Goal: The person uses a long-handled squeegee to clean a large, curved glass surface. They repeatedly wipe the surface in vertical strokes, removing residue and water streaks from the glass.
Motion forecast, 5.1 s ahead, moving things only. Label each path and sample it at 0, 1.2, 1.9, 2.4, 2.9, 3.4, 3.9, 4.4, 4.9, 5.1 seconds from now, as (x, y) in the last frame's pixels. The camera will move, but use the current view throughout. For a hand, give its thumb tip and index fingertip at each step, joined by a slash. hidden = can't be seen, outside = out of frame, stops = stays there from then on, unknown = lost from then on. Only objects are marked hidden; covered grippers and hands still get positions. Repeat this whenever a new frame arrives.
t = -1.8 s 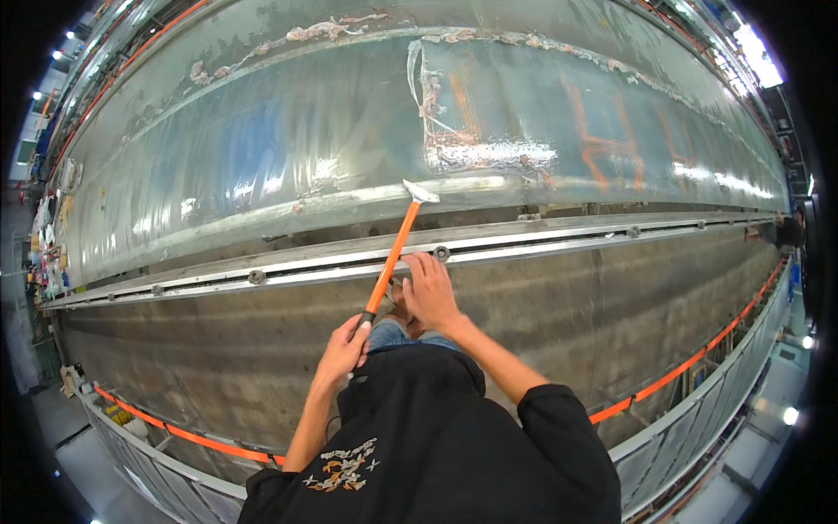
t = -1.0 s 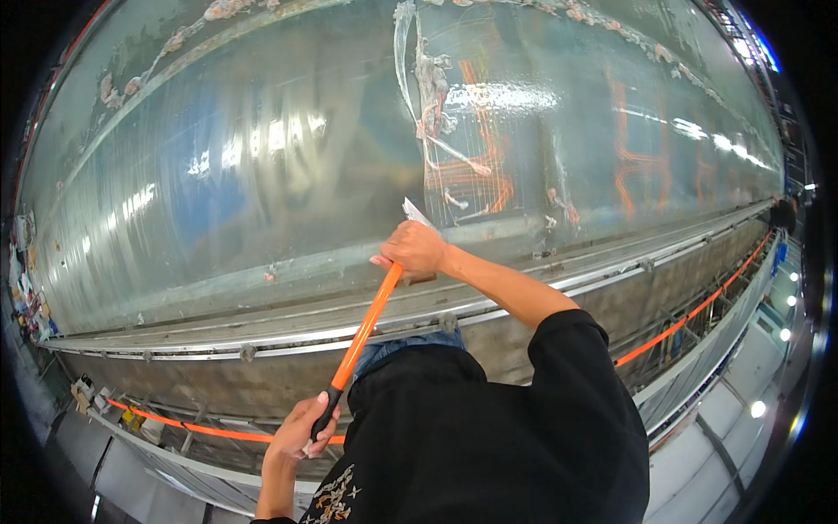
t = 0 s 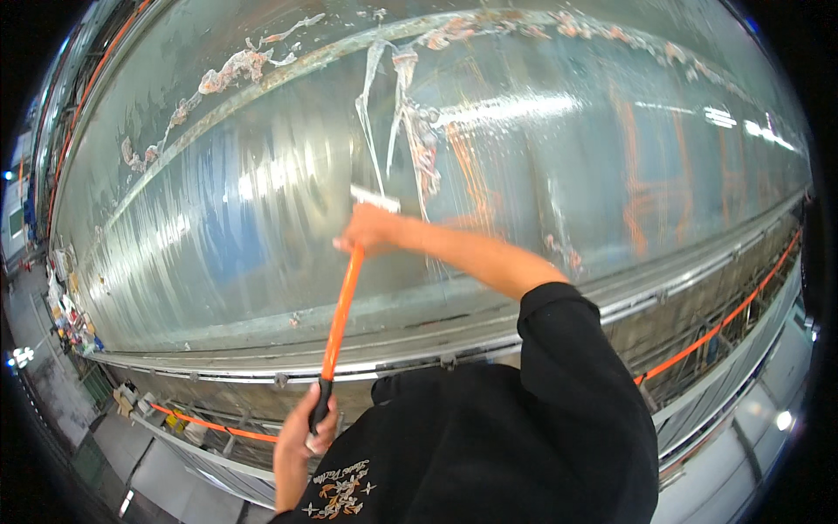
orange long-handled scraper: (342, 312) (323, 148) (410, 395) (366, 219) (365, 271) (421, 399) (375, 198) (370, 264) (442, 392) (419, 363)
left hand: (310, 384)/(331, 407) (288, 189)/(296, 226) (387, 448)/(394, 474) (327, 282)/(340, 333) (339, 329)/(355, 367) (402, 451)/(409, 477) (339, 260)/(357, 312) (348, 334)/(367, 370) (424, 451)/(432, 477) (405, 425)/(422, 458)
right hand: (338, 246)/(368, 244) (337, 68)/(366, 73) (403, 328)/(426, 328) (367, 136)/(392, 142) (363, 188)/(387, 191) (416, 330)/(439, 329) (371, 123)/(394, 126) (359, 192)/(384, 193) (430, 327)/(452, 326) (398, 284)/(421, 284)

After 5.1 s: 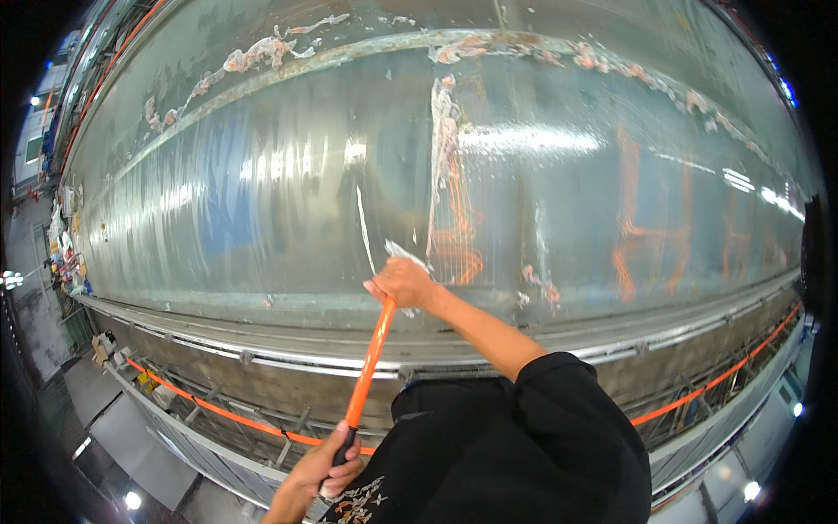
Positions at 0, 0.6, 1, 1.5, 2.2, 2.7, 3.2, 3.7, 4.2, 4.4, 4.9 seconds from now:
orange long-handled scraper: (369, 367) (327, 215) (377, 403) (373, 229) (359, 345) (380, 358) (374, 112) (397, 396) (395, 343) (395, 268) (384, 162)
left hand: (341, 422)/(349, 458) (286, 275)/(293, 311) (345, 451)/(357, 470) (325, 288)/(326, 342) (325, 400)/(330, 435) (349, 414)/(350, 454) (331, 147)/(335, 181) (364, 445)/(367, 475) (363, 405)/(364, 450) (354, 330)/(357, 386) (344, 208)/(354, 252)
right hand: (369, 287)/(392, 291) (341, 153)/(359, 152) (381, 340)/(404, 343) (382, 156)/(403, 164) (365, 274)/(390, 277) (384, 278)/(407, 284) (394, 53)/(418, 62) (397, 329)/(420, 332) (396, 262)/(421, 271) (399, 186)/(423, 197) (395, 102)/(418, 105)

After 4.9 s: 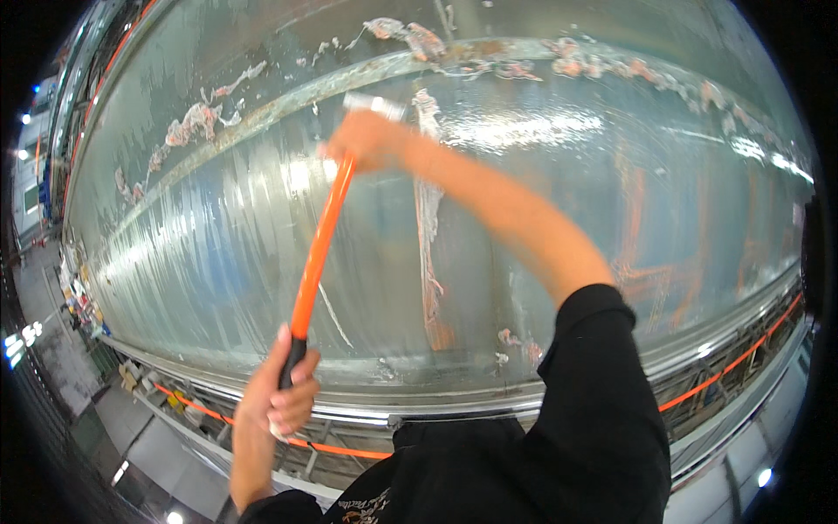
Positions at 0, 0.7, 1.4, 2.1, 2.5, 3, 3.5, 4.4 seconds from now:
orange long-handled scraper: (316, 259) (380, 439) (336, 280) (393, 438) (347, 223) (379, 414) (404, 440) (390, 416)
left hand: (281, 328)/(294, 378) (357, 489)/(357, 516) (301, 348)/(311, 396) (372, 486)/(375, 514) (302, 279)/(309, 343) (357, 464)/(365, 492) (384, 489)/(383, 516) (365, 466)/(372, 495)
right hand: (327, 166)/(356, 159) (380, 363)/(406, 368) (343, 179)/(376, 179) (393, 359)/(417, 363) (364, 102)/(399, 109) (377, 333)/(402, 332) (403, 367)/(429, 367) (387, 336)/(414, 334)

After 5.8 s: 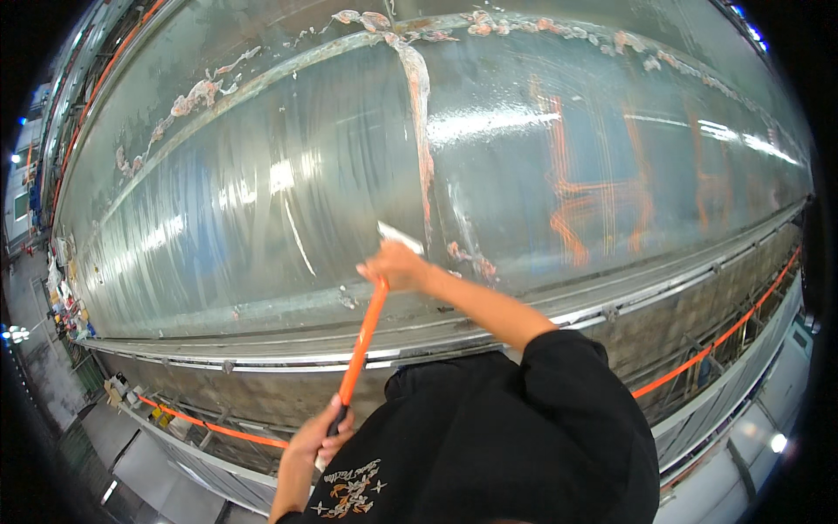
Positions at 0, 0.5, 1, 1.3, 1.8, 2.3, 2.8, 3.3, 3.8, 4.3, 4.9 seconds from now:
orange long-handled scraper: (360, 351) (378, 345) (305, 127) (332, 219) (390, 365) (340, 132) (371, 350) (400, 386) (397, 333) (390, 275) (365, 214)
left hand: (334, 396)/(340, 431) (354, 401)/(347, 438) (279, 129)/(274, 152) (297, 262)/(296, 303) (366, 411)/(366, 445) (314, 144)/(314, 178) (346, 399)/(365, 422) (387, 436)/(392, 439) (382, 389)/(382, 425) (370, 335)/(369, 377) (340, 263)/(338, 312)
right hand: (362, 274)/(386, 276) (381, 271)/(404, 278) (354, 70)/(370, 60) (346, 153)/(373, 157) (395, 291)/(419, 294) (363, 63)/(384, 63) (371, 289)/(393, 286) (396, 314)/(416, 315) (390, 250)/(410, 254) (388, 188)/(410, 191) (367, 144)/(391, 146)

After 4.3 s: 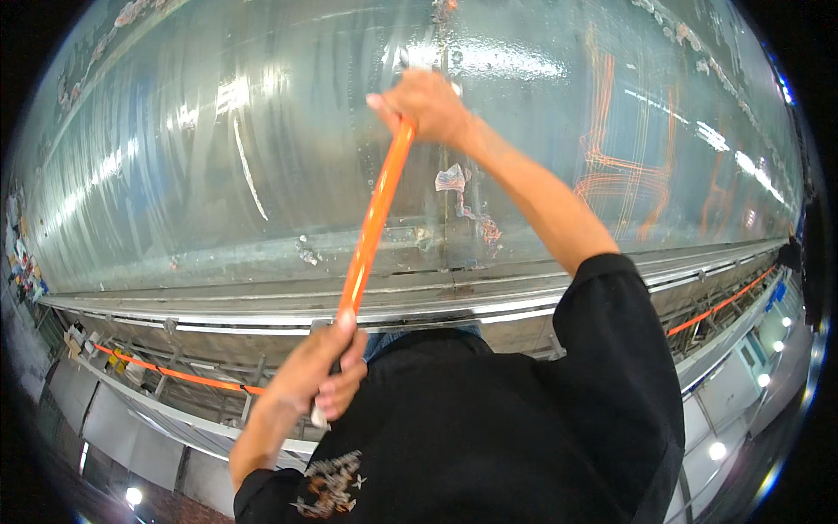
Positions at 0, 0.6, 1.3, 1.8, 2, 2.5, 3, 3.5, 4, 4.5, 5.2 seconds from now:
orange long-handled scraper: (371, 233) (343, 144) (251, 341) (281, 305) (268, 302) (256, 312) (206, 329) (110, 155) (144, 130) (166, 82) (199, 274)
left hand: (344, 322)/(343, 375) (303, 225)/(301, 308) (218, 394)/(216, 424) (240, 360)/(218, 386) (222, 356)/(199, 380) (213, 359)/(179, 375) (178, 371)/(167, 393) (73, 198)/(71, 236) (95, 173)/(87, 218) (105, 124)/(93, 181) (165, 324)/(168, 352)
right hand: (374, 109)/(403, 117) (353, 48)/(385, 55) (276, 280)/(298, 275) (325, 246)/(335, 240) (313, 237)/(339, 245) (309, 254)/(331, 264) (239, 273)/(258, 275) (165, 88)/(169, 85) (207, 68)/(207, 58) (227, 1)/(253, 4) (225, 187)/(251, 191)

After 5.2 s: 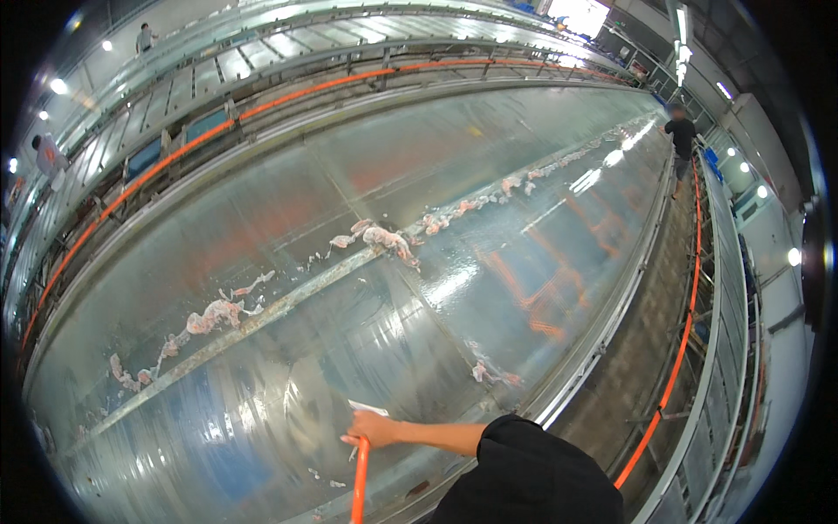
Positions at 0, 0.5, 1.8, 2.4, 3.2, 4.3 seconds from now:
orange long-handled scraper: (360, 491) (430, 502) (510, 495) (507, 482) (413, 367) (501, 490)
left hand: (354, 522)/outside outside outside outside (423, 404)/(449, 417) outside
right hand: (346, 441)/(366, 439) (415, 483)/(429, 470) (488, 455)/(500, 445) (491, 446)/(503, 433) (383, 328)/(396, 320) (483, 452)/(500, 442)

